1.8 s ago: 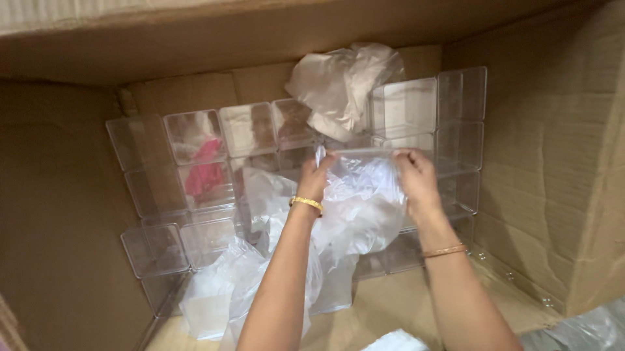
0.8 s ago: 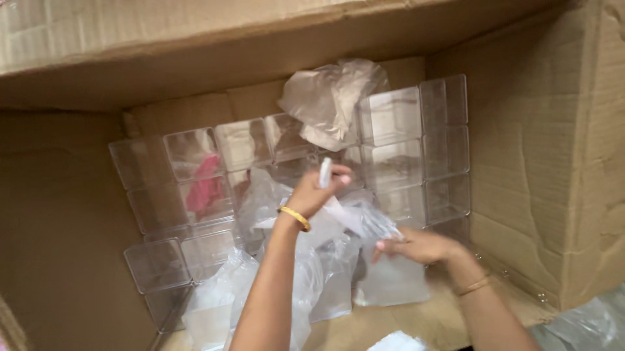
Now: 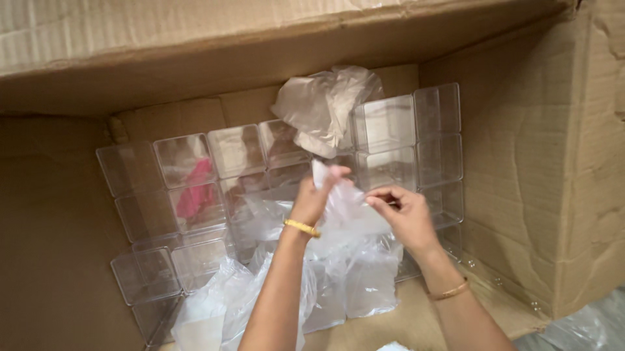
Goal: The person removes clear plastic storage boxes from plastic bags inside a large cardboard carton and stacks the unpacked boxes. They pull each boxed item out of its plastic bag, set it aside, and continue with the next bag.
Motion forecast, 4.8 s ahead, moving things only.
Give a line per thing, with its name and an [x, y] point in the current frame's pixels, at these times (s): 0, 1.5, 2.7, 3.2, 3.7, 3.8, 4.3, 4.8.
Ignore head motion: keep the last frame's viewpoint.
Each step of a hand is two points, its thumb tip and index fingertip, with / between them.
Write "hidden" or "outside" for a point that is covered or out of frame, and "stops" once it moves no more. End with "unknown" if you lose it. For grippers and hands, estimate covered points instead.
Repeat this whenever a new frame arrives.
bunch of clear plastic bags: [327, 214] [328, 204] [330, 205] [352, 207] [372, 205] [375, 204] [375, 226] [340, 208]
clear plastic box: hidden hidden [437, 264] [415, 267] [421, 274] stops
clear plastic box: [436, 109] [436, 109] [436, 109] [436, 109] [436, 109] [436, 109] [436, 109] [414, 114]
clear plastic bag: hidden [398, 184] [423, 248] [413, 251] [430, 259] stops
clear plastic bag: hidden hidden hidden hidden hidden hidden [439, 184] [414, 176]
left hand: [337, 175]/[347, 177] [366, 134]/[365, 127] [400, 150]/[389, 150] [390, 146]/[402, 149] [405, 164]/[407, 162] [407, 162]/[409, 164] [396, 134]/[391, 139] [378, 112]/[360, 102]
right hand: [370, 202]/[369, 195] [437, 137]/[427, 129] [424, 207]/[404, 200] [413, 224]/[403, 223] [423, 174]/[421, 169] [428, 172]/[426, 169] [501, 134]/[494, 133] [454, 114]/[445, 96]

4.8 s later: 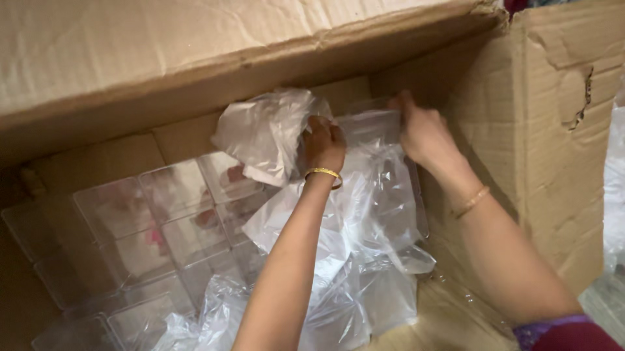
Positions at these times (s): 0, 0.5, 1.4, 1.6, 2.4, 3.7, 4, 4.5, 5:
bunch of clear plastic bags: [308, 229] [309, 244] [312, 241] [312, 239] [317, 242] [325, 266] [324, 264] [297, 255] [302, 237]
clear plastic box: [371, 127] [358, 185] [402, 324] [395, 337] [396, 344] stops
clear plastic box: hidden hidden hidden hidden hidden [356, 210] [360, 216] [326, 340] outside
clear plastic bag: [379, 190] [371, 247] [396, 299] [391, 312] [393, 323] stops
clear plastic bag: hidden hidden hidden hidden hidden [349, 235] [356, 238] [327, 314] [337, 330]
left hand: [337, 125]/[317, 116] [323, 159]/[325, 158] [339, 185]/[340, 167] [319, 167]/[332, 163] [320, 179]/[323, 182] [319, 192]/[324, 203] [320, 190]/[326, 204] [340, 211]/[339, 199] [311, 169]/[324, 180]
right hand: [412, 122]/[402, 104] [388, 159]/[385, 157] [400, 284]/[391, 266] [392, 282]/[380, 259] [355, 180]/[345, 180] [385, 196]/[379, 192] [386, 190]/[377, 188] [326, 308]/[314, 299] [348, 254]/[344, 238]

